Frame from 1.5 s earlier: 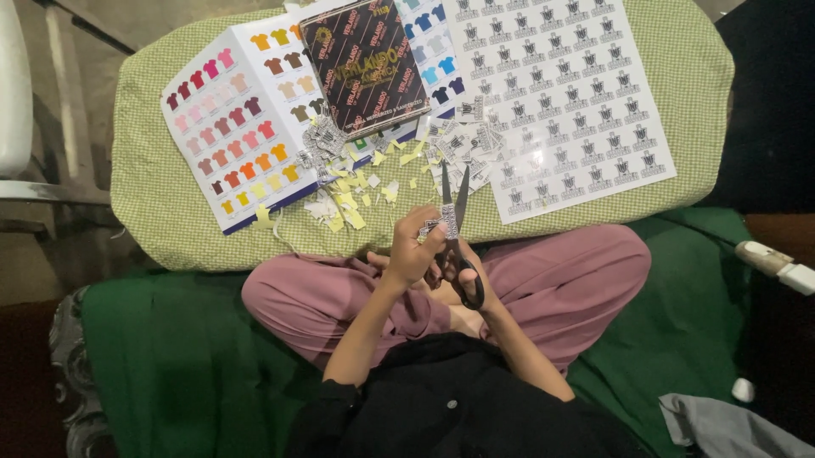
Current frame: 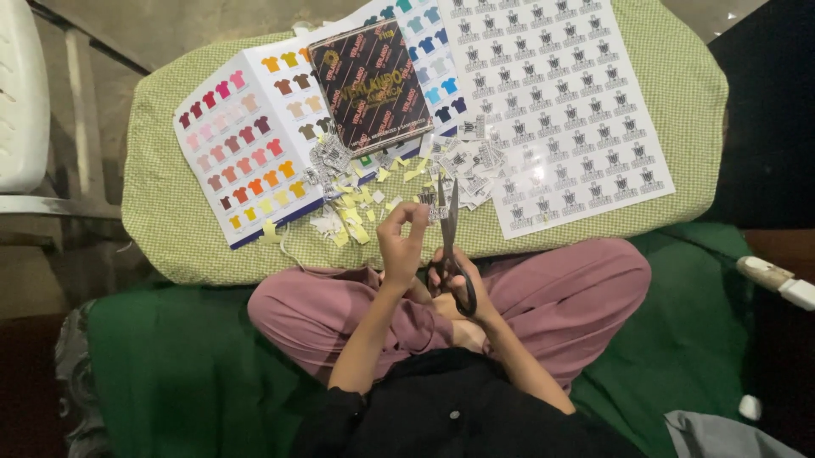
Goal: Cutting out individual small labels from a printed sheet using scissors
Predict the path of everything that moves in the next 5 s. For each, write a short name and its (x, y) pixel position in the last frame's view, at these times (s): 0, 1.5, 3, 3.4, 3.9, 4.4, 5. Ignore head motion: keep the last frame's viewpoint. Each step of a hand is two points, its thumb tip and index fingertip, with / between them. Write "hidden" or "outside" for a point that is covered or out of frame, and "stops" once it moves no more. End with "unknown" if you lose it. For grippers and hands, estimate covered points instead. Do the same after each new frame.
small printed label: (433, 205) (437, 207) (438, 216) (441, 215) (445, 217) stops
left hand: (425, 204)/(431, 219) (443, 214)/(437, 224) (446, 219)/(440, 237) (449, 218)/(442, 228) (456, 218)/(443, 233) stops
right hand: (461, 281)/(434, 258) (468, 289)/(430, 244) (473, 279)/(446, 235) stops

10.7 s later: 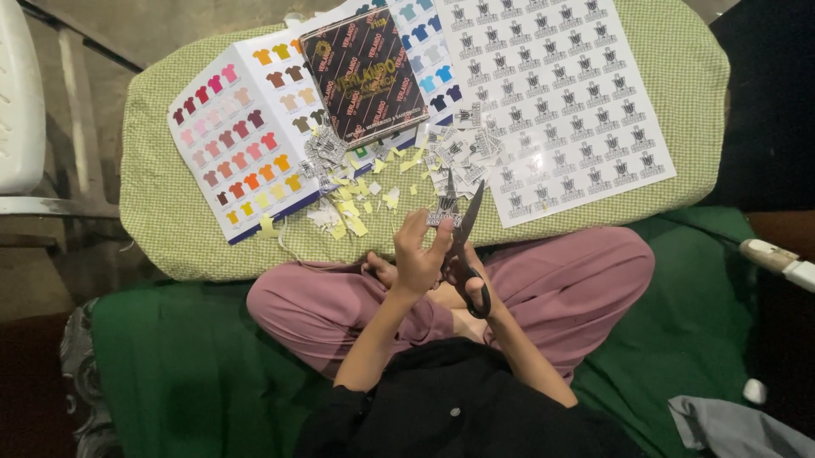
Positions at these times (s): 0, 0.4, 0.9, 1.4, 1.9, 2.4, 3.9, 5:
right hand: (481, 284)/(439, 227) (484, 287)/(434, 241) (488, 290)/(442, 252) (485, 290)/(441, 254) (485, 291)/(444, 257) (484, 289)/(443, 252) (481, 279)/(450, 220) (476, 281)/(449, 221)

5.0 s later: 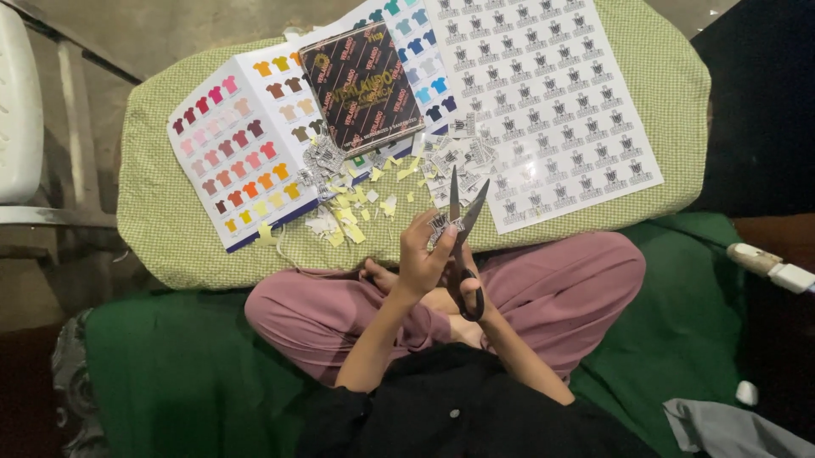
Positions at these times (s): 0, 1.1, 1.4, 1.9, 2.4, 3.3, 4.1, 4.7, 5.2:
left hand: (454, 223)/(452, 238) (445, 225)/(444, 240) (443, 219)/(436, 236) (444, 215)/(433, 238) (448, 221)/(431, 237) (447, 218)/(436, 231) (447, 221)/(434, 235) stops
right hand: (473, 286)/(445, 227) (476, 292)/(438, 237) (481, 286)/(436, 249) (482, 287)/(436, 252) (486, 290)/(443, 256) (487, 293)/(441, 260) (492, 294)/(441, 262) (486, 293)/(443, 264) (478, 289)/(440, 256)

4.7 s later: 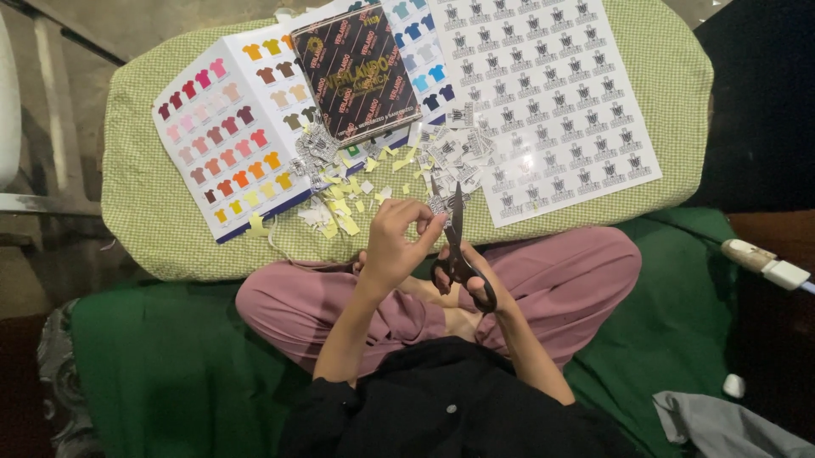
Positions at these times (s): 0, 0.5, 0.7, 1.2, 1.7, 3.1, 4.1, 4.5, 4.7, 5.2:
black-handled scissors: (455, 244) (452, 242) (450, 239) (456, 234) (496, 209) (508, 202) (498, 143) (486, 143) (474, 140) (470, 148)
small printed label: (446, 205) (443, 203) (442, 204) (439, 205) (383, 181) hidden hidden hidden hidden hidden
pile of white cut labels: (456, 154) (456, 154) (456, 154) (456, 154) (456, 154) (465, 154) (451, 148) (446, 145) stops
left hand: (445, 216)/(430, 229) (445, 213)/(428, 230) (446, 212)/(431, 233) (442, 212)/(433, 227) (396, 185)/(401, 197) (452, 163)/(441, 138) (435, 169)/(416, 140) (429, 184)/(401, 144) (427, 183)/(405, 145) (400, 175)/(389, 147)
right hand: (484, 287)/(440, 257) (476, 283)/(436, 249) (470, 285)/(429, 242) (466, 284)/(436, 232) (488, 219)/(484, 203) (513, 214)/(494, 197) (472, 149)/(489, 136) (462, 149)/(475, 135) (442, 149)/(455, 134) (441, 152)/(469, 141)

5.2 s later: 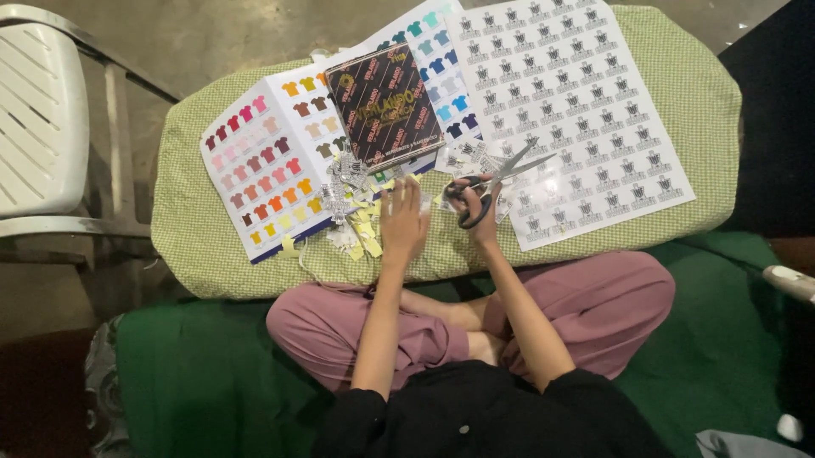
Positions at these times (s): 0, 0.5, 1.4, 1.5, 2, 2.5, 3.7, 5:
black-handled scissors: (495, 182) (492, 194) (487, 204) (493, 202) (497, 205) (501, 200) (508, 204) (507, 206)
left hand: (427, 209)/(417, 182) (440, 221)/(428, 190) (418, 210)/(409, 190) (432, 208)/(431, 185) (448, 213)/(452, 189) (451, 209)/(448, 185) (459, 210)/(446, 183) (438, 202)/(430, 175)
right hand: (466, 186)/(495, 175) (456, 200)/(479, 186) (445, 217)/(471, 197) (453, 212)/(479, 195) (459, 211)/(484, 198) (472, 196)/(492, 189) (481, 197)/(500, 191) (478, 201)/(498, 193)

